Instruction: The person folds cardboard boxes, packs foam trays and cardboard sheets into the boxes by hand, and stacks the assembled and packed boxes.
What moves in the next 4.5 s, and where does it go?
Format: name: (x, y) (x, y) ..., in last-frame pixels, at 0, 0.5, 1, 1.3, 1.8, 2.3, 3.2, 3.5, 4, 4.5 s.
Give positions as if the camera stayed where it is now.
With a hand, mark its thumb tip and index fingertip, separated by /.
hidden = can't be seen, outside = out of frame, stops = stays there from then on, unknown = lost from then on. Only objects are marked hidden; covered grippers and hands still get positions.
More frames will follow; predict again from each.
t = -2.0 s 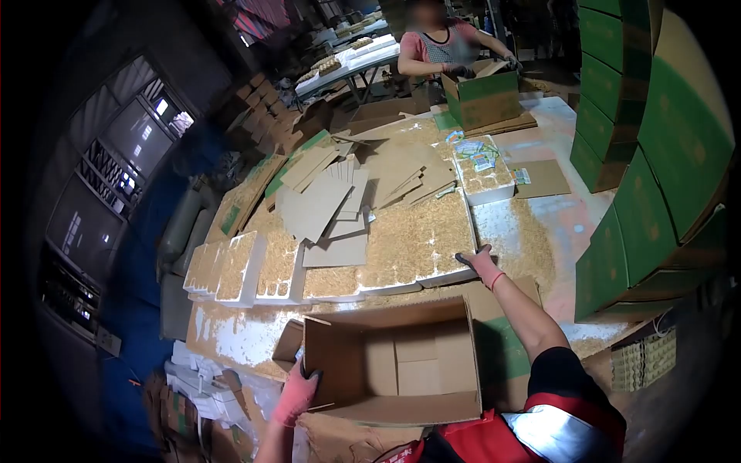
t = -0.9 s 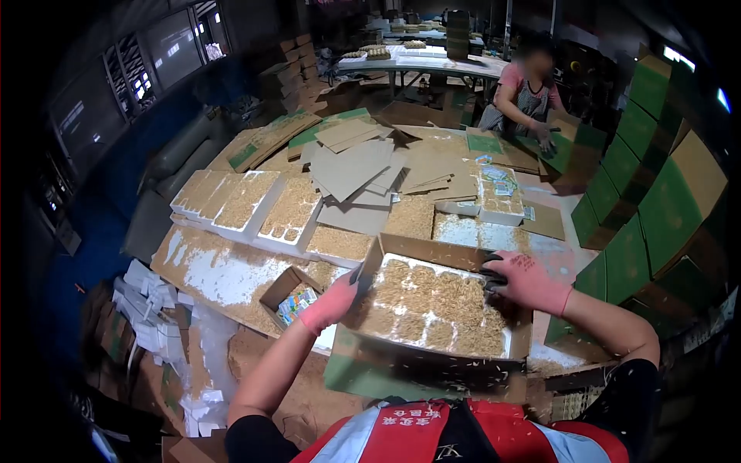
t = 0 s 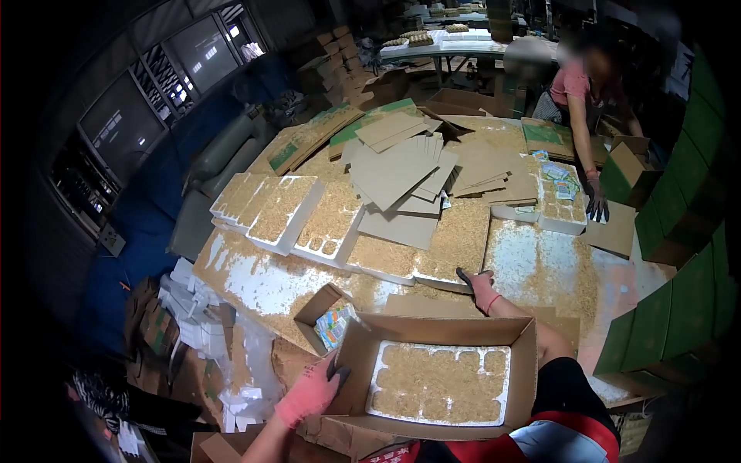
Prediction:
green and brown cardboard box: (434, 380) (447, 377) (466, 369) (455, 353) (473, 350) (485, 378) (479, 337) (705, 224) hidden hidden
white foam tray with husks: (454, 243) (541, 228) (488, 379) (446, 359) (453, 354) (428, 359) hidden hidden hidden hidden
cardboard sheet: (398, 226) (398, 226) (398, 226) (398, 226) (392, 222) (491, 369) (481, 324) (714, 115) hidden hidden
left hand: (344, 373)/(340, 347) (366, 355)/(374, 342) (422, 312)/(433, 304) (400, 304)/(415, 283) (372, 221)/(373, 223) (484, 413)/(496, 395) (421, 315)/(430, 290) (411, 182)/(429, 100) unknown
right hand: (465, 270)/(480, 273) (611, 251)/(599, 245) (582, 338)/(574, 332) (530, 360)/(540, 340) (511, 384)/(520, 363) (523, 384)/(524, 356) (527, 382)/(537, 362) unknown

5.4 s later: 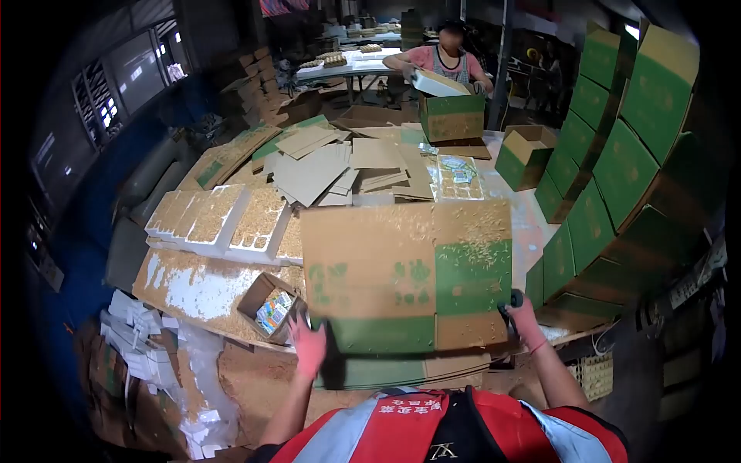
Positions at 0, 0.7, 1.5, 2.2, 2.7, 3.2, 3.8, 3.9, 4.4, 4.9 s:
green and brown cardboard box: (408, 278) (397, 298) (343, 279) (358, 278) (336, 309) (288, 296) (337, 287) (347, 293) (381, 325) (367, 279)
white foam tray with husks: (261, 222) (261, 222) (261, 222) (261, 222) (261, 222) (257, 222) (281, 212) (300, 196) (400, 286) (372, 298)
left hand: (323, 321)/(300, 308) (440, 285)/(448, 269) (378, 273)/(384, 246) (317, 259)/(316, 236) (279, 311)/(273, 292) (282, 304)/(275, 290) (286, 298)/(276, 278) (286, 297)/(275, 277) (310, 261)/(319, 258) (312, 291)/(307, 275)
right hand: (501, 304)/(503, 293) (447, 216)/(432, 187) (408, 226)/(402, 209) (401, 311)/(403, 295) (347, 347)/(319, 337) (256, 240)/(260, 251) (295, 204)/(292, 210) (324, 186)/(321, 191) (454, 239)/(448, 244) (396, 286)/(387, 271)

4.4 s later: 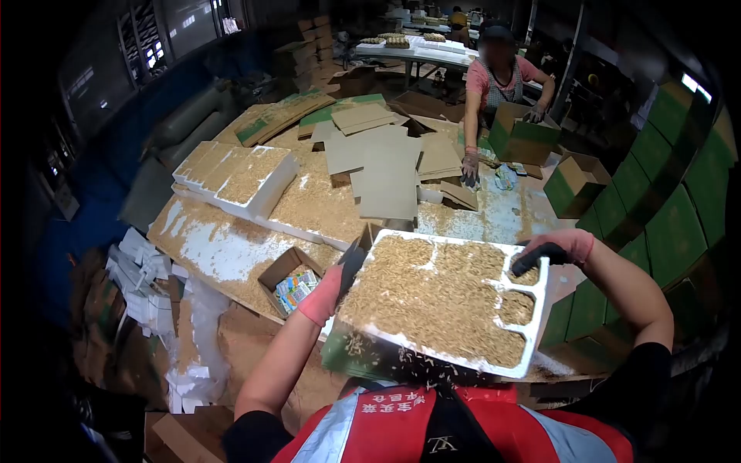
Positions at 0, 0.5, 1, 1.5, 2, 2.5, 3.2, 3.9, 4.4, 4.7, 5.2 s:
green and brown cardboard box: (417, 336) (419, 287) (359, 265) (410, 285) (417, 315) (419, 281) (427, 277) (427, 297) (412, 276) (468, 259) (417, 294)
white foam tray with husks: (446, 299) (401, 300) (345, 261) (380, 285) hidden hidden hidden hidden hidden hidden hidden
white foam tray with husks: (345, 217) (345, 217) (331, 211) (357, 164) (458, 298) (392, 273) (414, 310) (486, 312) hidden hidden hidden
cardboard sheet: hidden (383, 190) (383, 190) (383, 190) (383, 190) (383, 190) (445, 271) (429, 296) (411, 278) (491, 241) (449, 309)
left hand: (359, 255)/(366, 252) (352, 285)/(348, 265) (339, 273)/(337, 254) (349, 272)/(346, 248) (364, 253)/(366, 245) (353, 230)/(365, 235) (373, 237)/(388, 231) (361, 275)/(357, 265) (386, 272)/(388, 258) (385, 257)/(387, 239) (411, 281)/(420, 251)
right hand: (518, 268)/(508, 270) (441, 298)/(433, 279) (359, 228)/(368, 237) (411, 176)/(402, 180) (525, 267)/(507, 266) (432, 301)/(440, 283) (543, 264)/(549, 249) (517, 289)/(514, 281) (472, 317)/(471, 309) (562, 309)/(542, 293) (550, 349)/(559, 347)

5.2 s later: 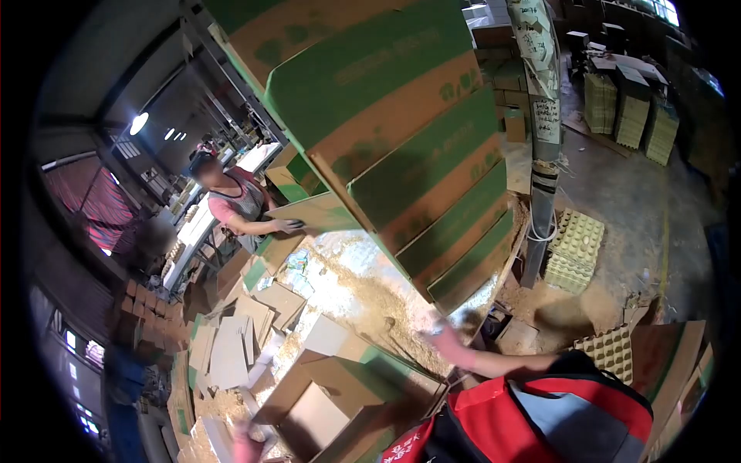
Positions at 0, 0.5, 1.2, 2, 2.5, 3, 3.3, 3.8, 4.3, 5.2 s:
green and brown cardboard box: (301, 23) outside (322, 28) hidden hidden hidden hidden (322, 29) stops
green and brown cardboard box: (330, 411) (330, 411) (330, 411) (327, 415) (346, 381) (458, 233) stops
green and brown cardboard box: (394, 376) (394, 376) (394, 376) (394, 376) (394, 376) (394, 376) (363, 416) (321, 391) (301, 413) (301, 411)
cardboard sheet: (315, 417) hidden hidden (315, 415) (328, 382) (459, 222) stops
stack of green cardboard boxes: (411, 168) (406, 151) (391, 127) (375, 146) stops
left hand: (268, 436)/(255, 418) outside (347, 44)/(341, 32) (283, 451)/(288, 446) (300, 408)/(312, 403) (426, 275)/(425, 275) (317, 458)/outside outside (273, 430)/(245, 413) (270, 407)/(263, 390)
right hand: (417, 335)/(430, 315) (440, 303)/(481, 274) (431, 218)/(452, 194) (355, 368)/(350, 359) (361, 357)/(357, 338) (511, 161)/(511, 161) (401, 351)/(389, 326) (383, 360)/(372, 348) (286, 381)/(270, 361) (274, 406)/(285, 395)

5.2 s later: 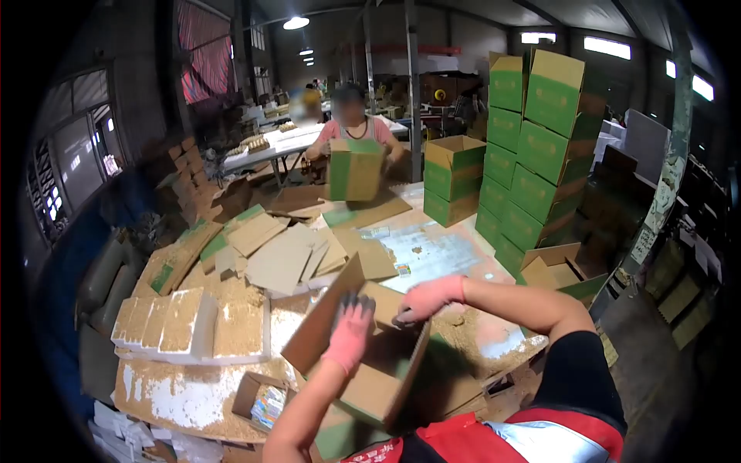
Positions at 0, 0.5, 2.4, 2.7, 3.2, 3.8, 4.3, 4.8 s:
green and brown cardboard box: (359, 347) (358, 360) (261, 365) (266, 355) (300, 366) (240, 374) (231, 368) (299, 363)
white foam tray with husks: (188, 323) (188, 323) (204, 303) (349, 289) (342, 363) (336, 374) (324, 371) (308, 377)
white foam tray with husks: (156, 323) (156, 323) (156, 323) (156, 323) (156, 323) (156, 323) (177, 318) (327, 325)
left hand: (363, 324)/(370, 305) (368, 347)/(357, 313) (292, 360)/(293, 357) (270, 340)/(282, 335) (268, 353)/(277, 353) (298, 360)/(287, 348) (282, 355)/(282, 347) (285, 353)/(286, 341)
right hand: (400, 322)/(408, 319) (405, 277)/(407, 260) (219, 314)/(216, 305) (407, 253)/(400, 251) (366, 322)/(362, 307) (190, 340)/(197, 342) (197, 314)/(197, 322) (405, 286)/(395, 282)

